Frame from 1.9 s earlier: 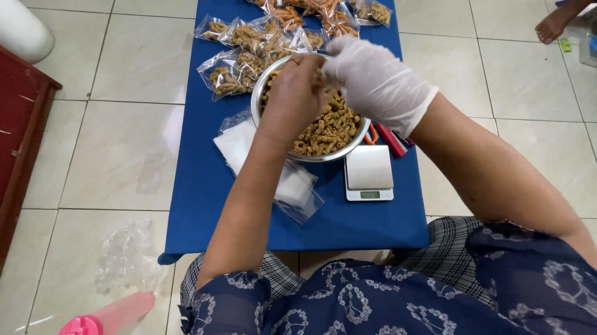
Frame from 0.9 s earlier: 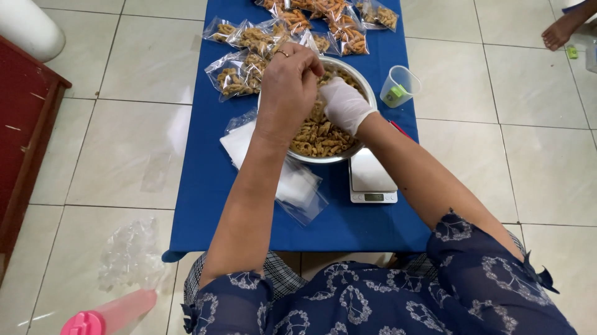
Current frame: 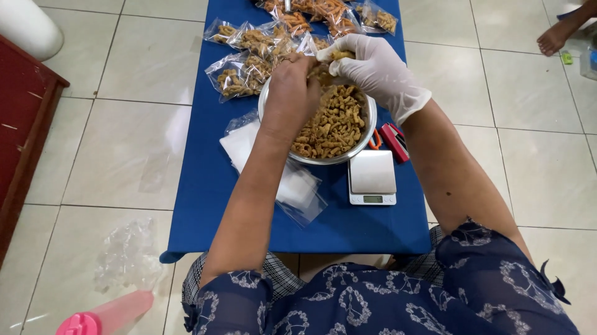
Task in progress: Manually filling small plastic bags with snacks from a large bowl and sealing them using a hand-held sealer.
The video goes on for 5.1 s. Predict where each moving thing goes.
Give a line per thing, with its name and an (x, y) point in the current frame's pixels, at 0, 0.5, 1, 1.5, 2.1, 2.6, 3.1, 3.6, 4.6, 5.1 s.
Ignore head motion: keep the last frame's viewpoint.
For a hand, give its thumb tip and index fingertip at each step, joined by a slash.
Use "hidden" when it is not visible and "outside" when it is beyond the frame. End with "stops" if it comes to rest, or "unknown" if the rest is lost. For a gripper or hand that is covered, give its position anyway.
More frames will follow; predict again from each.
clear plastic bag of brown snacks: (322, 86) (324, 86) (322, 92) (341, 111) (364, 125) (388, 139) (394, 149) (371, 163) stops
handful of brown snack pieces: (341, 56) (324, 73) hidden hidden hidden hidden hidden hidden hidden hidden
left hand: (316, 77)/(318, 71) (309, 83)/(316, 52) (305, 79)/(316, 42) (342, 101)/(330, 69) (364, 140)/(359, 110) (371, 156)/(364, 120) (303, 128)/(301, 109) (294, 124)/(295, 108) (284, 117)/(285, 106) (285, 118)/(287, 106)
right hand: (335, 68)/(324, 58) (336, 70)/(319, 60) (354, 85)/(325, 56) (351, 81)/(343, 78) (369, 102)/(371, 96) (383, 120)/(385, 113) (395, 131)/(397, 125) (399, 127)/(406, 120) (411, 120)/(410, 112) (406, 121)/(406, 114)

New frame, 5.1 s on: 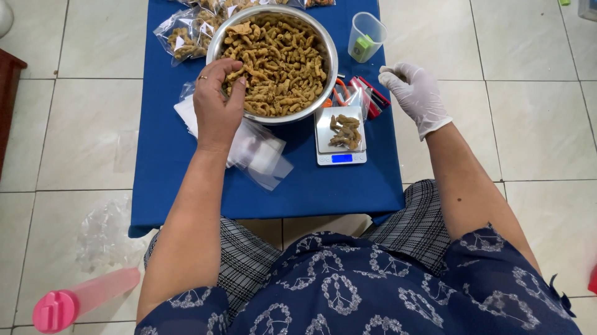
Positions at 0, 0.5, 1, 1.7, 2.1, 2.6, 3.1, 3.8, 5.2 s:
clear plastic bag of brown snacks: (347, 128) (347, 128) (347, 128) (347, 128) (347, 128) (347, 128) (345, 129) (355, 116) (280, 60)
left hand: (240, 83)/(240, 68) (240, 85)/(242, 70) (241, 84)/(243, 71) (240, 85)/(242, 72) (241, 86)/(241, 73) (239, 86)/(241, 73) (240, 86)/(241, 73) (277, 91)/(276, 78) (283, 94)/(289, 68)
right hand: (383, 78)/(383, 70) (383, 78)/(383, 71) (382, 74)/(384, 80) (378, 79)/(384, 78) (366, 88)/(378, 90) (368, 84)/(371, 88) (360, 91)/(372, 97) (367, 88)/(367, 88) (319, 32)/(317, 8)

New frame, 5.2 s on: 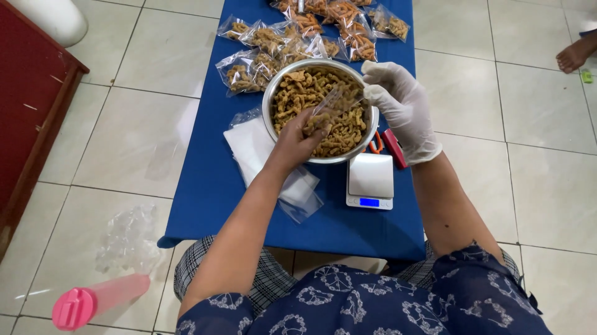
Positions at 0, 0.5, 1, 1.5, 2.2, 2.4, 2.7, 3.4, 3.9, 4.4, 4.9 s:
clear plastic bag of brown snacks: (328, 110) (332, 112) (328, 113) (300, 96) (311, 108) (312, 107) (302, 96) (303, 104) (315, 107) (319, 108) (319, 107)
left hand: (322, 136)/(331, 115) (322, 130)/(323, 115) (322, 124)/(323, 117) (304, 117)/(298, 108) (307, 119)/(301, 114) (308, 121)/(300, 116) (302, 115)/(304, 110) (303, 115)/(300, 108) (304, 121)/(300, 109) (299, 128)/(303, 108) (312, 128)/(313, 112)
right hand: (366, 93)/(367, 75) (345, 109)/(352, 86) (348, 113)/(347, 109) (348, 88)/(347, 88) (335, 97)/(342, 93) (343, 93)/(347, 90) (343, 93)/(345, 90) (328, 108)/(335, 108) (354, 90)/(360, 90) (347, 103)/(350, 96) (347, 91)/(346, 80)

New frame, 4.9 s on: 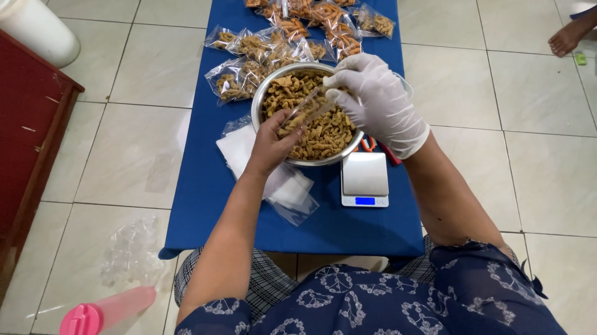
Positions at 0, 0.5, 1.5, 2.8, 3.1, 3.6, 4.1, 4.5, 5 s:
clear plastic bag of brown snacks: (306, 112) (311, 124) (301, 129) (306, 129) (307, 131) (315, 131) (319, 131) (324, 138) (320, 133)
left hand: (301, 132)/(302, 116) (314, 126)/(312, 113) (280, 94)/(289, 91) (291, 101)/(299, 99) (292, 102)/(301, 97) (301, 108)/(310, 104) (308, 105)/(315, 106) (316, 112)/(324, 117) (307, 107)/(316, 116)
right hand: (331, 95)/(329, 84) (309, 104)/(307, 101) (314, 95)/(308, 88) (317, 104)/(318, 98) (320, 107)/(318, 99) (330, 105)/(320, 101) (349, 107)/(337, 85) (334, 118)/(335, 117) (380, 109)/(381, 102)

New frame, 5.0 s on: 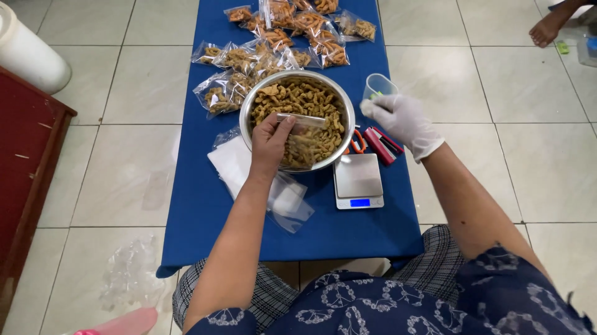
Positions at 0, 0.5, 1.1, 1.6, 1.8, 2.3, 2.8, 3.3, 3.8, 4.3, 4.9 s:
clear plastic bag of brown snacks: (304, 140) (310, 147) (341, 154) (357, 167) (361, 170) (361, 173) (361, 175) (354, 172) (350, 154) (288, 115) (260, 62)
red stapler: (382, 144) (373, 136) (392, 113) (379, 126) (381, 126) (387, 125) (382, 137) (385, 138) (405, 120) (379, 145) (382, 150)
left hand: (289, 116)/(299, 124) (299, 124)/(309, 132) (339, 136)/(339, 142) (357, 148)/(356, 152) (362, 151)/(361, 154) (347, 150)/(345, 152) (355, 152)/(351, 156) (371, 164)/(352, 147) (350, 166)/(345, 152) (286, 117)/(280, 110) (245, 51)/(224, 44)
right hand: (362, 113)/(363, 105) (366, 150)/(376, 125) (401, 76)/(378, 85) (380, 91)/(360, 89) (380, 92)/(361, 92) (386, 86)/(361, 84) (372, 101)/(355, 92) (378, 97)/(354, 97) (410, 74)/(380, 90) (366, 132)/(380, 130) (375, 124)/(390, 115)

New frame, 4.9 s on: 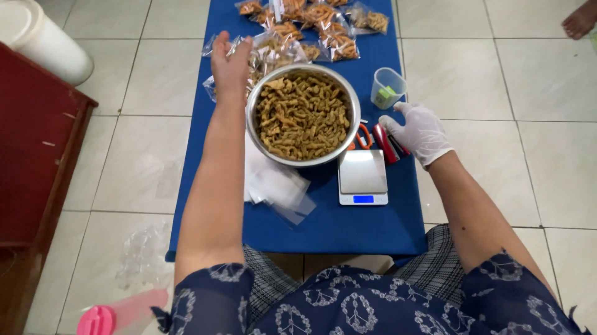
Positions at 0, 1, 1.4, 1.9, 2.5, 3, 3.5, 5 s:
empty clear plastic bag: hidden (295, 188) (294, 177) (293, 187) (314, 170) (327, 136) (323, 151) (341, 144)
left hand: (247, 41)/(227, 34) (303, 211)/(294, 174) (296, 194)/(296, 187) (289, 176)/(285, 179) (309, 159)/(314, 159) (312, 108)/(305, 111) (314, 118)/(312, 124) (325, 130)/(341, 124)
right hand: (382, 119)/(399, 109) (373, 117)/(381, 105) (372, 120)/(377, 109) (370, 118)/(373, 107) (324, 163)/(323, 160) (336, 117)/(349, 87) (330, 130)/(330, 116) (346, 136)/(357, 131)

